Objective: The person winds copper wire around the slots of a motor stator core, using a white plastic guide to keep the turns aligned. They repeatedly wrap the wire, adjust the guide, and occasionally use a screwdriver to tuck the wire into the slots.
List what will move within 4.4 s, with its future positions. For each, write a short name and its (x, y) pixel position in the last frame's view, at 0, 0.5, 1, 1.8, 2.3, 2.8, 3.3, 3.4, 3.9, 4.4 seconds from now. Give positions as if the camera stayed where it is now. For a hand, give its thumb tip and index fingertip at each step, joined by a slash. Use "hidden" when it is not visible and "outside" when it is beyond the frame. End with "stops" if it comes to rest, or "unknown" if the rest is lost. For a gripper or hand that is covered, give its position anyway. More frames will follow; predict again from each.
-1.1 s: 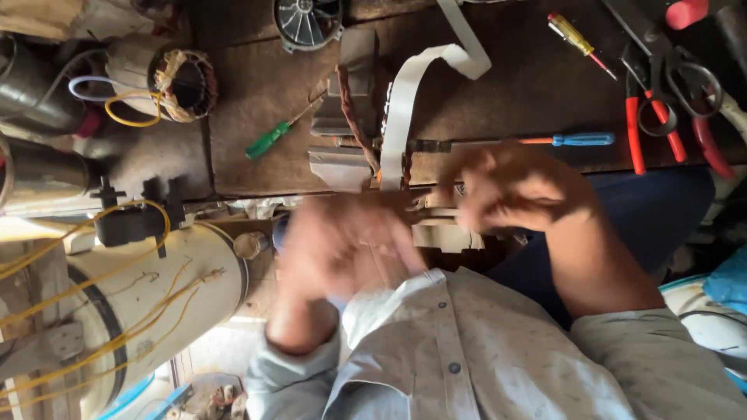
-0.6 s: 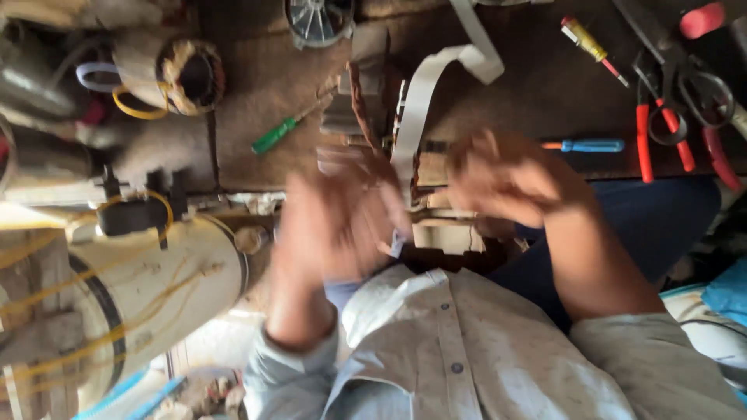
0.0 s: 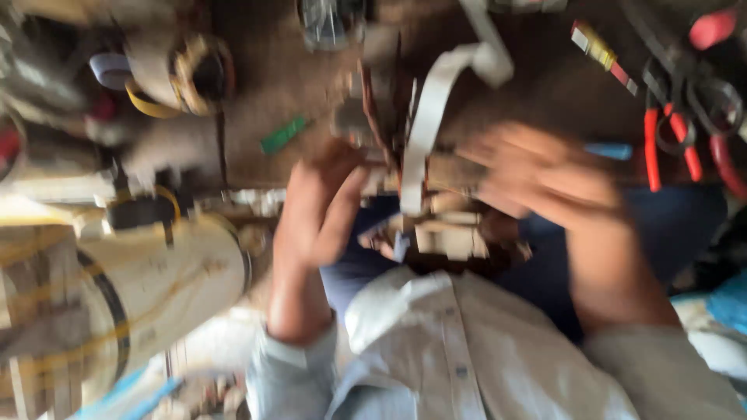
thin copper winding wire: (457, 184) (466, 178) (479, 174) hidden hidden hidden (513, 230) hidden hidden hidden
left hand: (370, 193)/(383, 178) (387, 199)/(402, 162) (394, 182)/(394, 147) (501, 248)/(503, 220) (505, 247)/(524, 208) (494, 305)/(517, 270) (493, 301)/(512, 269) (428, 183)/(423, 174) (393, 161)/(397, 151) (387, 165)/(392, 164)
right hand: (511, 203)/(501, 193) (534, 200)/(520, 191) (544, 199)/(531, 186) (462, 181)/(452, 175) (444, 152)/(437, 147) (546, 219)/(529, 219) (539, 215)/(519, 214) (480, 188)/(472, 185) (483, 190)/(480, 182) (479, 185)/(471, 177)

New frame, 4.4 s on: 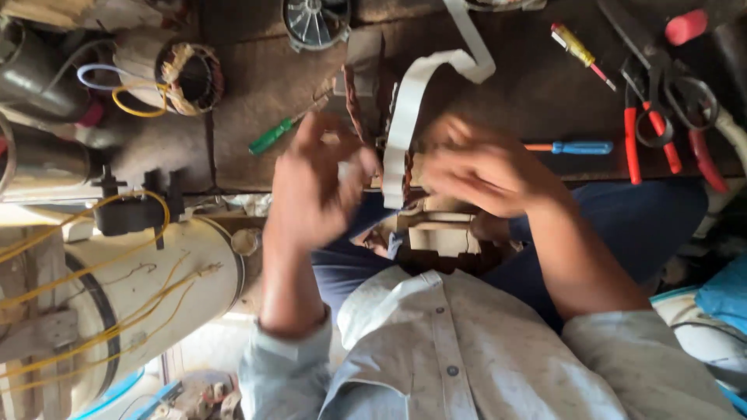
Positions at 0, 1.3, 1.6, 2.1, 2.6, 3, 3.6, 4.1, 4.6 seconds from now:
thin copper winding wire: hidden (516, 250) (488, 231) (448, 202) (415, 179) (406, 175) (392, 170) (392, 171) (417, 177)
left hand: (360, 174)/(365, 172) (441, 289)/(456, 259) (362, 174)/(368, 157) (365, 177)/(365, 159) (356, 187)/(366, 167) (392, 206)/(392, 189) (370, 177)/(371, 168) (365, 172)/(367, 163) (373, 182)/(370, 173)
right hand: (453, 192)/(445, 184) (534, 210)/(511, 215) (475, 159)/(437, 150) (450, 192)/(442, 185) (467, 179)/(464, 171) (435, 182)/(439, 178) (437, 174)/(438, 167) (447, 178)/(444, 169) (447, 179)/(445, 171)

